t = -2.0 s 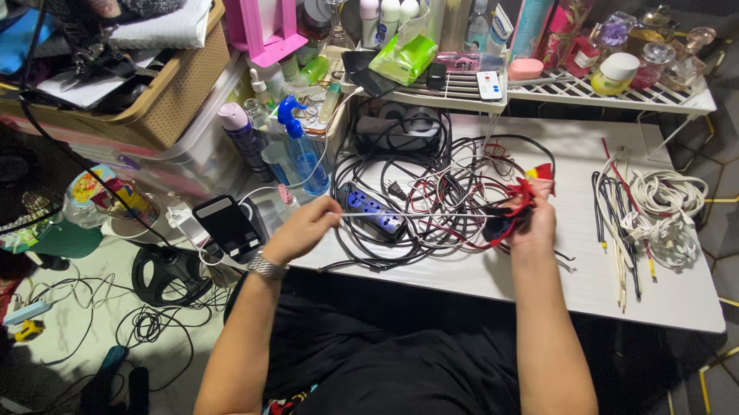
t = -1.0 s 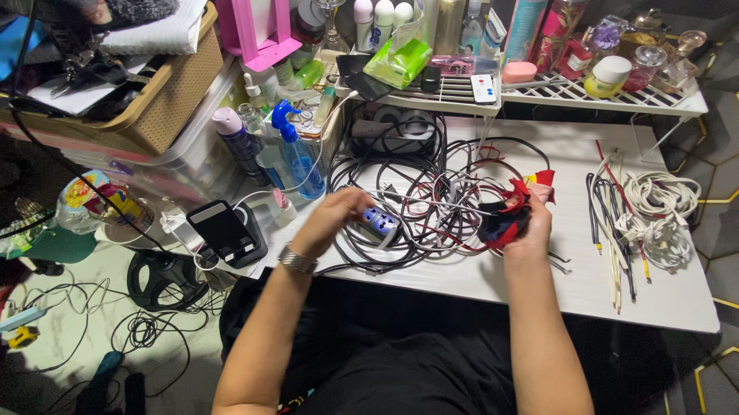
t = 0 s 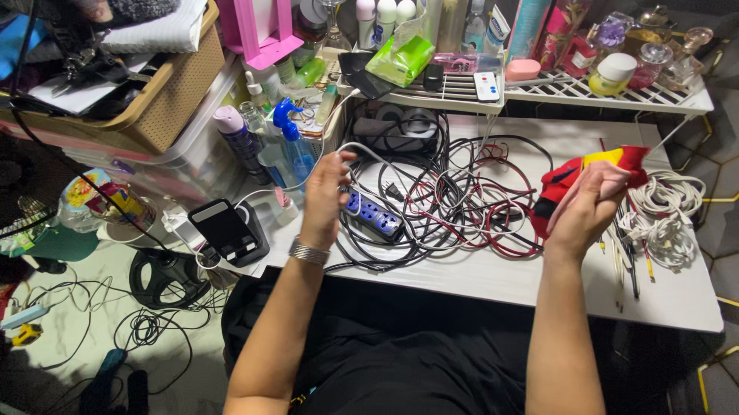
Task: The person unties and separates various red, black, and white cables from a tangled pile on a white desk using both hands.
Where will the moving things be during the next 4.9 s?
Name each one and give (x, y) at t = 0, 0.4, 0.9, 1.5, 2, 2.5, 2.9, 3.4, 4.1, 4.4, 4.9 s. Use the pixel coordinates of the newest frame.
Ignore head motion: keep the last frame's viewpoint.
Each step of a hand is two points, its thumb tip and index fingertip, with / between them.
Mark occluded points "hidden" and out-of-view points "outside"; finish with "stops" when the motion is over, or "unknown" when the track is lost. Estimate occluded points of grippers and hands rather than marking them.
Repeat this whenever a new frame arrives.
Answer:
red, navy and yellow cloth: (573, 187) (461, 209) (544, 214) (581, 215) (507, 213) (455, 185) (504, 207) (533, 206) (521, 210) (528, 221) (447, 210)
white cable: (410, 190) (445, 180) (445, 198) (496, 200) (477, 181) (431, 218) (443, 188) (425, 151) (450, 208) (448, 210) (454, 245)
left hand: (334, 156)/(350, 160) (446, 238)/(447, 231) (325, 178)/(329, 185) (399, 156)/(402, 150) (451, 175)/(448, 170) (448, 169)/(442, 178) (357, 138)/(357, 151) (368, 165)/(368, 168) (354, 203)/(350, 203) (327, 179)/(324, 181) (430, 182)/(430, 175)
right hand: (588, 171)/(592, 164) (475, 196)/(465, 192) (570, 187)/(567, 186) (609, 193)/(594, 186) (517, 203)/(512, 192) (448, 191)/(445, 182) (493, 219)/(487, 202) (558, 188)/(542, 202) (545, 181)/(540, 181) (547, 187)/(540, 195) (445, 202)/(440, 200)

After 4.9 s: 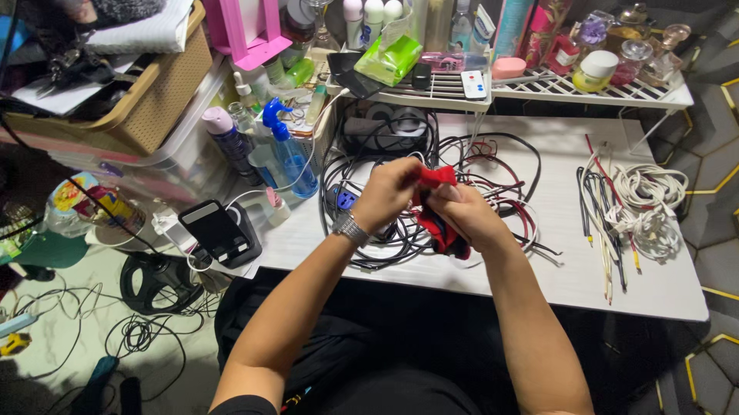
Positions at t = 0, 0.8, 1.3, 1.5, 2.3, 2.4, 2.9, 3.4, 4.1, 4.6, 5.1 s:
red, navy and yellow cloth: (438, 207) (558, 184) (449, 166) (466, 189) (594, 157) (559, 151) (429, 208) (554, 196) (502, 181) (550, 177) (568, 201)
white cable: (445, 242) (462, 194) (461, 177) (427, 172) (442, 176) (439, 174) (406, 178) (455, 205) (437, 152) (428, 148) (456, 179)
left hand: (420, 180)/(419, 174) (309, 160)/(313, 163) (422, 177)/(427, 191) (361, 140)/(359, 167) (334, 158)/(343, 149) (363, 165)/(376, 152) (372, 151)/(384, 133) (310, 175)/(323, 167) (347, 122)/(360, 131) (199, 111)/(221, 124) (338, 124)/(349, 134)
right hand: (435, 200)/(430, 198) (553, 180)/(556, 172) (441, 176)/(438, 162) (464, 198)/(455, 183) (604, 143)/(599, 153) (578, 146)/(566, 162) (429, 196)/(425, 190) (543, 188)/(541, 173) (492, 187)/(490, 178) (544, 176)/(545, 171) (591, 174)/(588, 170)

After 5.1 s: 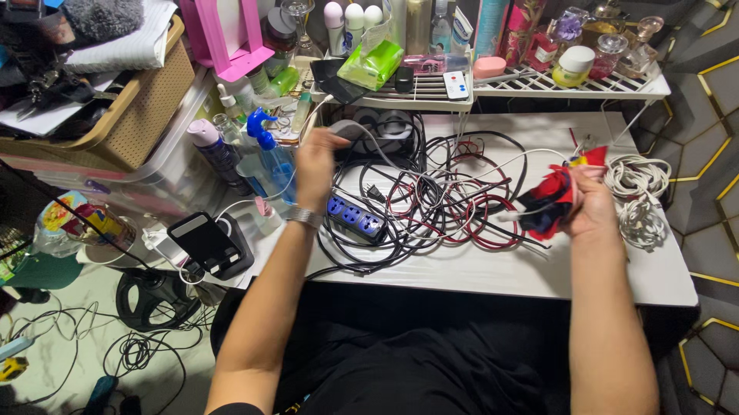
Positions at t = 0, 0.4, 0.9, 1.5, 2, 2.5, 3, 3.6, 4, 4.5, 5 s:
red, navy and yellow cloth: (555, 196) (502, 187) (493, 180) (414, 204) (412, 244) (509, 162) (534, 170) (478, 193) (497, 190) (451, 200) (533, 181)
white cable: (445, 180) (463, 195) (457, 195) (406, 300) (407, 304) (471, 190) (468, 157) (440, 210) (418, 155) (446, 167) (438, 186)
left hand: (325, 131)/(336, 141) (434, 186)/(427, 167) (453, 202)/(448, 193) (353, 153)/(356, 153) (340, 156)/(346, 155) (336, 160)/(342, 160) (398, 176)/(399, 173) (393, 232)/(393, 231) (278, 180)/(286, 183) (438, 229)/(438, 219) (284, 193)/(286, 206)
right hand: (576, 168)/(573, 165) (532, 159)/(524, 156) (524, 160)/(512, 148) (418, 206)/(416, 200) (415, 253)/(403, 236) (511, 141)/(520, 133) (541, 147)/(551, 139) (489, 167)/(484, 166) (509, 166)/(507, 171) (462, 182)/(458, 176) (547, 153)/(542, 151)

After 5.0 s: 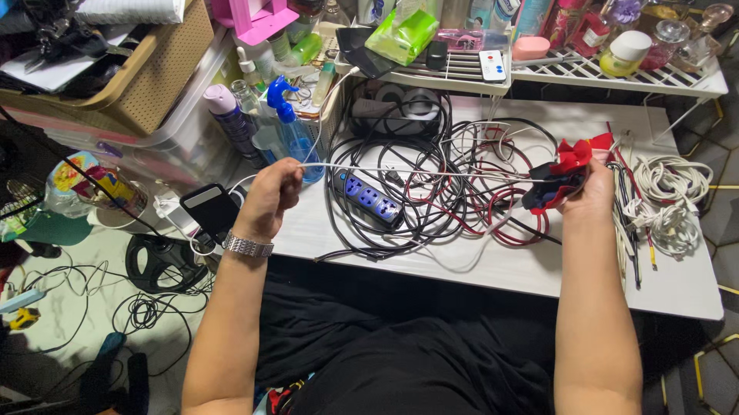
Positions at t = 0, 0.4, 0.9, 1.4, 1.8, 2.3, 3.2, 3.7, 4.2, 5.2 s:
red, navy and yellow cloth: (561, 176) (541, 179) (518, 196) (526, 186) (526, 196) (524, 189) (562, 192) (474, 201) (578, 197) (524, 196)
white cable: (462, 175) (454, 155) (460, 199) (467, 187) (477, 192) (433, 131) (464, 169) (467, 155) (467, 161) (459, 193)
left hand: (301, 170)/(303, 184) (394, 155)/(397, 153) (390, 203)/(390, 200) (415, 179)/(422, 158) (437, 192)/(430, 196) (291, 96)/(304, 116) (357, 141)/(354, 148) (442, 171)/(445, 169) (361, 144)/(363, 144) (398, 195)/(392, 197)
right hand: (581, 148)/(575, 145) (571, 162)/(556, 168) (545, 164)/(538, 165) (562, 161)/(541, 157) (559, 166)/(543, 165) (566, 164)/(549, 159) (583, 167)/(575, 162) (517, 182)/(501, 174) (613, 168)/(597, 167) (554, 171)/(541, 165)

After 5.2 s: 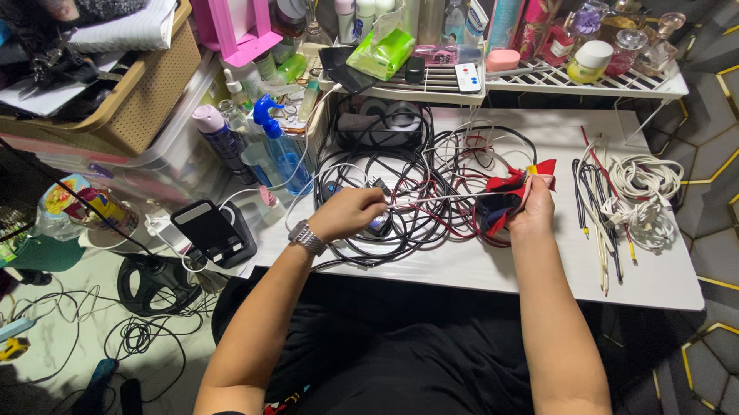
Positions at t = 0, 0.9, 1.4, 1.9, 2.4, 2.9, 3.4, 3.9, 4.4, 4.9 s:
red, navy and yellow cloth: (508, 199) (512, 205) (435, 213) (498, 203) (494, 194) (445, 215) (531, 163) (500, 193) (472, 203) (530, 175)
white cable: (445, 198) (438, 204) (427, 173) (438, 212) (417, 180) (420, 198) (429, 171) (399, 167) (426, 219) (424, 167)
left hand: (384, 203)/(379, 205) (366, 212)/(364, 213) (407, 187)/(406, 189) (381, 225)/(381, 222) (405, 185)/(415, 167) (429, 211)/(431, 200) (309, 182)/(308, 185) (380, 177)/(385, 191) (390, 229)/(387, 229) (312, 183)/(305, 192)
right hand: (535, 173)/(522, 169) (534, 171)/(526, 172) (466, 189)/(453, 190) (521, 172)/(515, 171) (493, 186)/(484, 181) (448, 222)/(446, 212) (534, 171)/(533, 162) (531, 170)/(527, 184) (493, 166)/(489, 172) (568, 165)/(552, 159)

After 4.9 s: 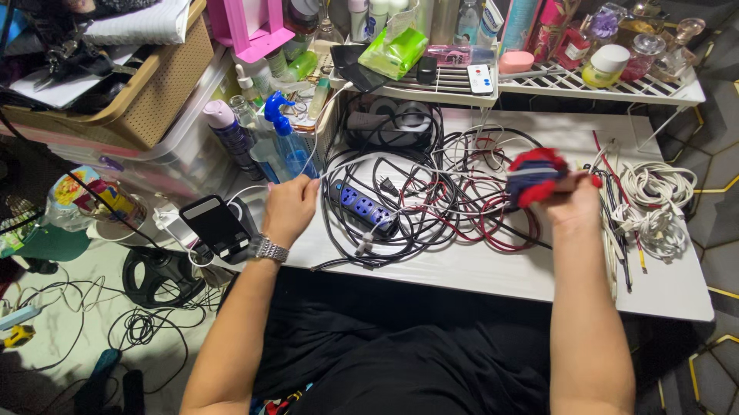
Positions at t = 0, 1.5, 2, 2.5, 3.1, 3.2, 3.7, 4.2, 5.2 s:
red, navy and yellow cloth: (539, 179) (518, 197) (490, 213) (536, 205) (493, 188) (507, 194) (510, 204) (450, 203) (459, 206)
white cable: (433, 168) (425, 146) (443, 223) (416, 199) (451, 200) (446, 192) (414, 163) (474, 157) (461, 163)
left hand: (320, 180)/(313, 190) (359, 167)/(367, 176) (405, 228)/(398, 231) (309, 162)/(310, 158) (426, 205)/(424, 208) (401, 193)/(400, 201) (261, 130)/(275, 144) (446, 211)/(441, 211) (435, 193)/(434, 192)
right hand: (578, 170)/(562, 164) (537, 179)/(525, 176) (512, 185)/(503, 190) (565, 180)/(554, 180) (529, 161)/(518, 161) (538, 166)/(528, 168) (542, 182)/(531, 174) (473, 178)/(463, 180) (491, 176)/(472, 178)

